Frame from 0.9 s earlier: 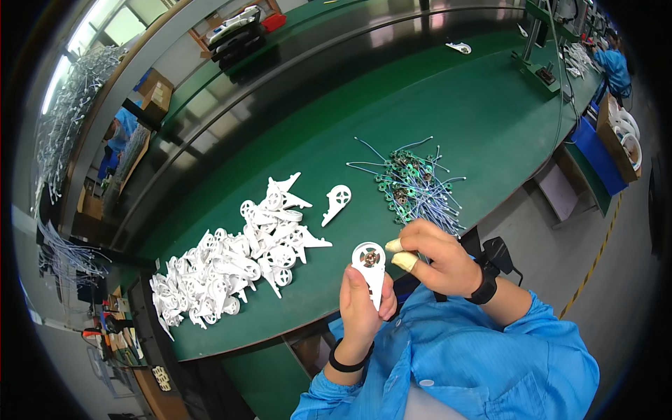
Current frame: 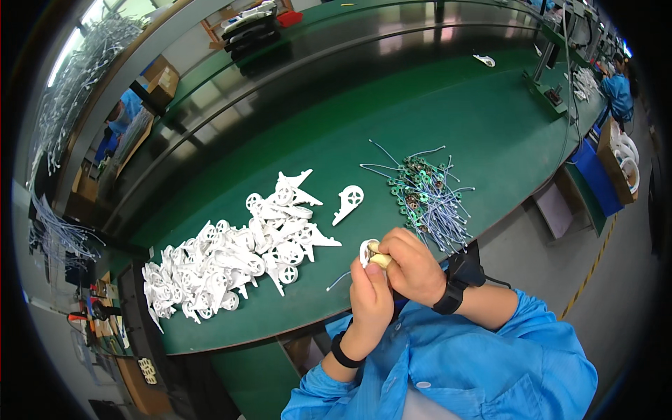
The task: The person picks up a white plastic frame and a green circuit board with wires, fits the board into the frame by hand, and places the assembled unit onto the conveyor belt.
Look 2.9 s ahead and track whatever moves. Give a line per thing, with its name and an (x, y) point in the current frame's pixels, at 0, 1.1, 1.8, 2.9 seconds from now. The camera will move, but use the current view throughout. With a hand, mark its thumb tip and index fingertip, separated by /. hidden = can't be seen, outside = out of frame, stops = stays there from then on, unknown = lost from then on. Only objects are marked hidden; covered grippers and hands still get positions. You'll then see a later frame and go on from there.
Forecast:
white plastic frame with circuit board: (368, 254) (368, 112) stops
white plastic frame: (349, 202) (349, 196) (380, 256) (394, 257)
green circuit board with wires: hidden (415, 162) (469, 241) (400, 257)
left hand: (370, 263)/(372, 249) (351, 198)/(339, 189) (393, 262)/(381, 238) (404, 274)/(390, 244)
right hand: (386, 261)/(381, 251) (422, 170)/(419, 162) (459, 255)/(469, 234) (410, 265)/(404, 254)

